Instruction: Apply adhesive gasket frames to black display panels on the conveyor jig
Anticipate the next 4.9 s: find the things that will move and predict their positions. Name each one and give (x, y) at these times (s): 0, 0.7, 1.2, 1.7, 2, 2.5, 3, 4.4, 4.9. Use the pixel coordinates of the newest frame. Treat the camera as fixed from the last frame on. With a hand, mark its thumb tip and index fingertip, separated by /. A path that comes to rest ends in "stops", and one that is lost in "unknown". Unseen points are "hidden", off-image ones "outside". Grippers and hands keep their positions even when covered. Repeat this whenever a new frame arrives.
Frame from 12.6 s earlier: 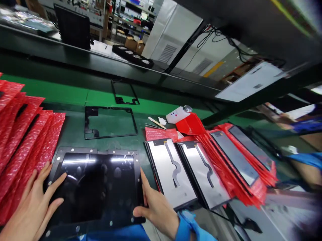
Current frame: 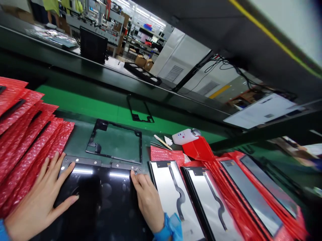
black display panel: (96, 203) (102, 202) (102, 210) (92, 215) (95, 220) (94, 217) (94, 221) (94, 239) outside
left hand: (75, 195)/(74, 164) (74, 211)/(78, 174) unknown
right hand: (142, 185)/(129, 169) (141, 186)/(144, 177) (142, 190)/(145, 180) (140, 184)/(144, 178) outside/(148, 212) outside/(149, 206) (144, 223)/(143, 199) (119, 182)/(104, 170) (115, 169)/(109, 167)

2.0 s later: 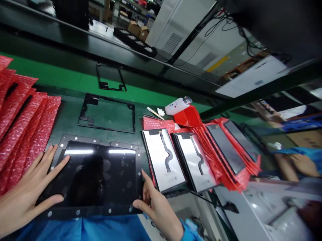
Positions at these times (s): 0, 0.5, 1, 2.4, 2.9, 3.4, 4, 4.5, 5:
black display panel: (96, 177) (95, 176) (93, 176) (92, 184) (81, 194) (94, 193) (125, 71) (115, 74) (115, 74)
black gasket frame: (111, 77) (111, 77) (111, 77) (111, 77) (111, 77) (111, 77) (111, 77) (36, 49) (89, 32)
left hand: (61, 186)/(66, 157) (57, 192)/(65, 161) (52, 193)/(58, 163) (66, 210)/(45, 171) (66, 218)/(48, 170) (59, 167)/(61, 148) (103, 65)/(100, 66) (62, 68)/(54, 63) (84, 66)/(74, 68)
right hand: (137, 196)/(142, 168) (134, 196)/(142, 164) (138, 175)/(137, 159) (113, 147)/(98, 138) (108, 135)/(103, 135) (130, 121)/(126, 115) (141, 134)/(136, 129) (138, 135)/(133, 130) (179, 156)/(182, 142)

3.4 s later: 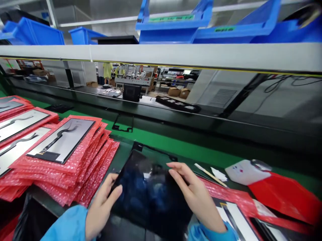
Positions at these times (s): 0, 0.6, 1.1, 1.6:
black display panel: (150, 194) (167, 134) (160, 135) (160, 135)
black gasket frame: (124, 123) (124, 123) (123, 119) (157, 118)
left hand: (118, 188)/(119, 176) (150, 125)/(148, 125) (125, 125)/(122, 122) (139, 126)/(133, 126)
right hand: (171, 169)/(168, 164) (184, 189)/(180, 183) (181, 189)/(176, 182) (240, 235)/(239, 214)

